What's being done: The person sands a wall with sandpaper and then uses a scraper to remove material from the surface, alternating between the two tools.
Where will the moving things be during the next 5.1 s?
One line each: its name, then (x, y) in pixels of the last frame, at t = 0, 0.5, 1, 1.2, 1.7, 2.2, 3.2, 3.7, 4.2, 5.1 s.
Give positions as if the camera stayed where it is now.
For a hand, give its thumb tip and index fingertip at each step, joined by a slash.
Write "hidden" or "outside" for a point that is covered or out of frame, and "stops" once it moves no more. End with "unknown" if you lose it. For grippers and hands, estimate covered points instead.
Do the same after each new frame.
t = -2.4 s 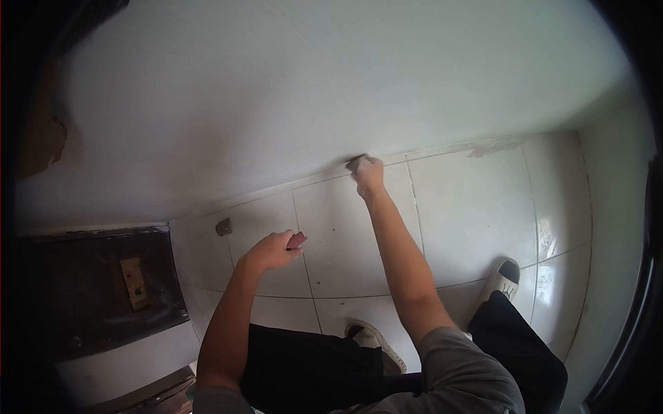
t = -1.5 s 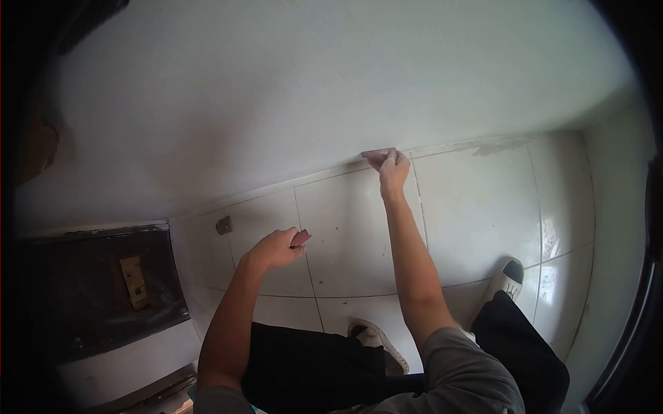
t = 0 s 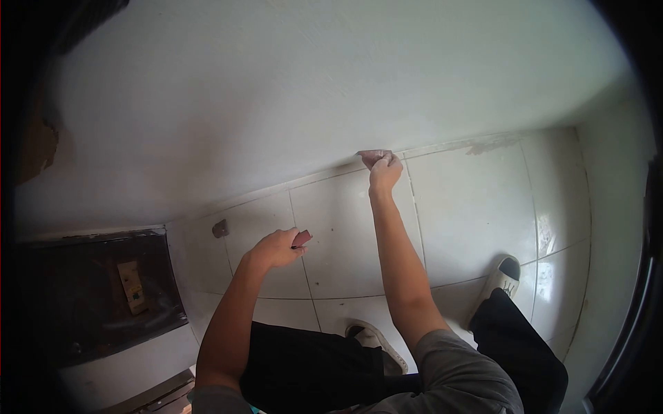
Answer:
dusty brown sandpaper sheet: (374, 157) (379, 155) (368, 157) (377, 154) (464, 185) (476, 193) (473, 127) (476, 130) (483, 126) (476, 129)
folded reddish sandpaper with blue backing: (301, 238) (298, 241) (302, 240) (302, 240) (342, 228) (399, 223) (511, 294) (510, 274) (438, 279) (431, 269)
left hand: (306, 250)/(293, 245) (302, 252)/(289, 247) (306, 251)/(292, 246) (307, 252)/(294, 246) (344, 240)/(331, 229) (400, 235)/(387, 223) (523, 305)/(498, 297) (517, 282)/(496, 269) (446, 290)/(425, 284) (442, 280)/(419, 272)
right hand: (387, 153)/(372, 152) (394, 150)/(380, 151) (383, 151)/(372, 154) (388, 149)/(378, 150) (468, 180)/(464, 181) (486, 194)/(479, 183) (482, 119)/(472, 116) (483, 123)/(469, 119) (489, 119)/(477, 116) (481, 120)/(471, 119)

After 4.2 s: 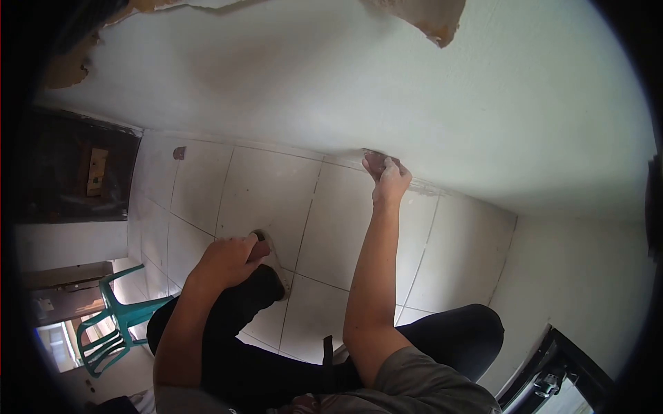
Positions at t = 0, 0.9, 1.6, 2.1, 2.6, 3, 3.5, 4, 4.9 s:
dusty brown sandpaper sheet: (379, 162) (374, 162) (373, 163) (368, 165) (398, 174) (422, 177) (419, 177) (414, 177) (466, 166)
folded reddish sandpaper with blue backing: (259, 250) (259, 242) (258, 244) (261, 243) (258, 247) (260, 249) (273, 246) (319, 205) (284, 206)
left hand: (259, 261)/(249, 248) (261, 252)/(252, 240) (261, 256)/(252, 243) (264, 254)/(254, 241) (261, 258)/(251, 248) (262, 260)/(252, 249) (274, 255)/(265, 242) (314, 212)/(312, 198) (286, 222)/(277, 209)
right hand: (388, 158)/(379, 152) (382, 157)/(375, 152) (383, 159)/(375, 154) (377, 159)/(371, 155) (406, 174)/(402, 167) (414, 174)/(430, 170) (414, 175)/(430, 173) (417, 177)/(421, 171) (450, 151)/(487, 165)

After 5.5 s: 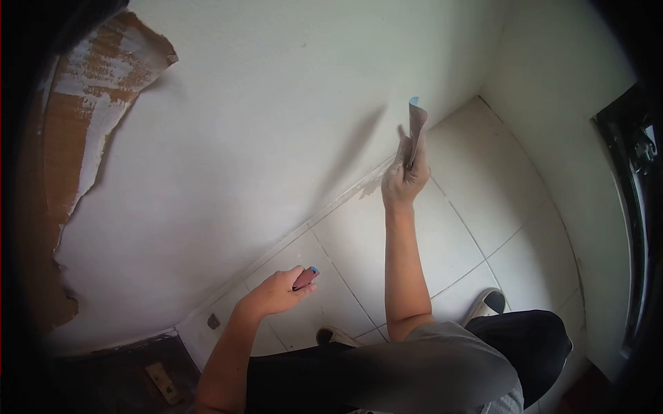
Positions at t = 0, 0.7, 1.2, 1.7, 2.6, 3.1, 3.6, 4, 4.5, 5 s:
dusty brown sandpaper sheet: (415, 126) (403, 134) (409, 135) (417, 133) (415, 116) (416, 120) (414, 112) stops
right hand: (401, 138)/(419, 114) (417, 146)/(414, 118) (387, 145)/(404, 125) (417, 141)/(427, 122) (409, 118)/(418, 105) (409, 124)/(415, 111) (409, 119)/(412, 106) (415, 122)/(419, 110) (417, 120)/(418, 108) (421, 122)/(419, 108)

